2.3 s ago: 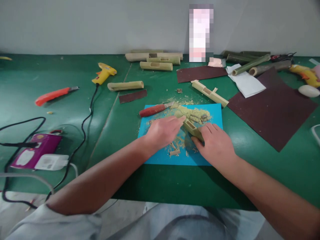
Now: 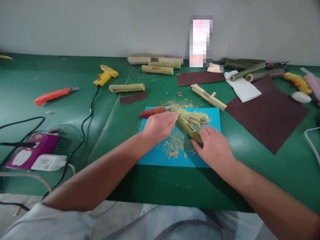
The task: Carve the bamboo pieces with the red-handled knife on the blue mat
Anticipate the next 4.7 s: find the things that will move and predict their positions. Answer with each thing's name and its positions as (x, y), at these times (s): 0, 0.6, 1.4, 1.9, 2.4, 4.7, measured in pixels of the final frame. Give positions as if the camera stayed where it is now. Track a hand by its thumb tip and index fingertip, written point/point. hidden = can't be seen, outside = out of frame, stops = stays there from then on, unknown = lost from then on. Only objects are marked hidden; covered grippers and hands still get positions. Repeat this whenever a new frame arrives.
left hand: (177, 123)/(182, 118) (178, 125)/(182, 119) (176, 118)/(179, 114) (177, 119)/(180, 115) (175, 118)/(179, 115) (176, 128)/(183, 124)
right hand: (194, 138)/(198, 139) (194, 138)/(199, 140) (180, 141)/(184, 142) unknown

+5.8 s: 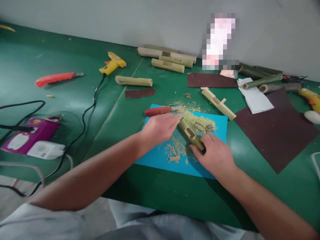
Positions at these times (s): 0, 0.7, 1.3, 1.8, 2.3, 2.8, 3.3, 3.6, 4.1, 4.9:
green bamboo tube with rectangular slot: (190, 133) (192, 135) (191, 135) (192, 135) (180, 116) (181, 118) (183, 122) (185, 125) (184, 126) (188, 136)
small folded piece of dark sandpaper: hidden hidden hidden hidden (177, 120) (177, 121) (158, 109) (165, 114) (166, 115) (170, 123)
left hand: (181, 128)/(185, 124) (180, 126)/(185, 122) (180, 128)/(185, 124) (181, 130)/(186, 127) (175, 122)/(183, 119) (177, 122)/(185, 117) (165, 104)/(170, 101) (171, 111)/(176, 109) (171, 113)/(176, 110) (177, 120)/(181, 118)
right hand: (194, 143)/(202, 147) (194, 143)/(202, 148) (193, 144)/(202, 147) (193, 143)/(202, 147) (193, 141)/(200, 144) (186, 146)/(185, 127) (189, 143)/(190, 135) (190, 143)/(191, 128) (187, 149)/(184, 134) (192, 147)/(195, 143)

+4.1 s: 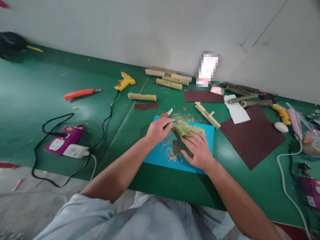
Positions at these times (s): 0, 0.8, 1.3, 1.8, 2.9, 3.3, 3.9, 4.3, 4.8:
green bamboo tube with rectangular slot: (181, 133) (183, 141) (184, 139) (183, 132) (183, 137) (183, 137) (182, 137) (190, 131) (205, 127)
small folded piece of dark sandpaper: (167, 125) (170, 131) (172, 132) (168, 129) (169, 130) (168, 131) (166, 129) (163, 129) (164, 132)
left hand: (171, 123)/(175, 121) (175, 129)/(178, 127) (174, 132)/(178, 128) (170, 129)/(176, 124) (171, 131)/(176, 127) (171, 131)/(175, 127) (170, 130)/(174, 126) (168, 128)/(172, 125) (169, 131)/(174, 128)
right hand: (183, 151)/(180, 140) (187, 149)/(189, 147) (184, 146)/(188, 139) (190, 140)/(189, 137) (191, 139)/(190, 135) (191, 142)/(192, 138) (188, 145)/(188, 141) (194, 139)/(195, 133) (198, 138)/(200, 130)

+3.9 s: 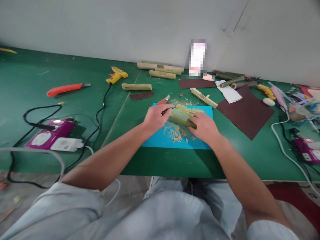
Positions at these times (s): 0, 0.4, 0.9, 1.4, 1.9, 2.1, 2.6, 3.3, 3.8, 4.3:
green bamboo tube with rectangular slot: (182, 119) (190, 109) (204, 101) (199, 107) (197, 107) (197, 108) (195, 108) (197, 108) (198, 108) (191, 110)
right hand: (190, 126)/(189, 122) (195, 116)/(195, 110) (199, 112)/(200, 106) (193, 116)/(195, 111) stops

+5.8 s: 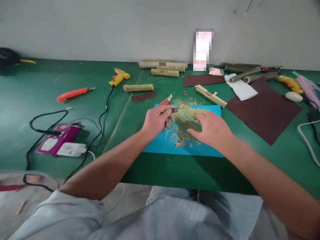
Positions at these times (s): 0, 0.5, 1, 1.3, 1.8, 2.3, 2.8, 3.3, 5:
small folded piece of dark sandpaper: (171, 110) (168, 118) (171, 119) (171, 119) (171, 119) (171, 119) (173, 119) (178, 124) hidden
left hand: (171, 110)/(176, 109) (174, 114)/(180, 113) (177, 118)/(180, 115) (178, 118)/(181, 116) (178, 117)/(181, 116) (178, 118)/(181, 115) (179, 118)/(182, 115) (184, 122)/(187, 121) (183, 125)/(188, 123)
right hand: (189, 129)/(195, 121) (194, 135)/(196, 128) (193, 137)/(197, 128) (195, 138)/(199, 131) (198, 136)/(198, 129) (198, 137)/(203, 133) (194, 136)/(200, 134) (194, 136)/(199, 136) (194, 135)/(200, 138)

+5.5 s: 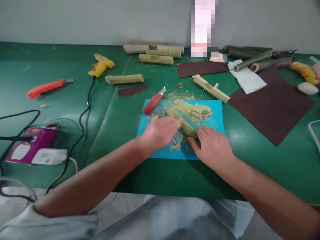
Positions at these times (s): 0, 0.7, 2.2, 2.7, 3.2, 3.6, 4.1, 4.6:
green bamboo tube with rectangular slot: (182, 123) (186, 124) (185, 120) (189, 126) (181, 114) stops
small folded piece of dark sandpaper: hidden (172, 120) (169, 111) (168, 117) (193, 128) (190, 129) stops
left hand: (179, 127)/(186, 123) (177, 119)/(180, 115) (168, 109)/(170, 99) (173, 115)/(178, 109) (182, 130)/(192, 125) (184, 132)/(194, 125) (183, 132)/(193, 124) (180, 128)/(188, 122)
right hand: (191, 137)/(197, 139) (194, 135)/(198, 136) (193, 134)/(196, 133) (191, 134)/(194, 129) (192, 130)/(192, 131) (193, 131)/(194, 131) stops

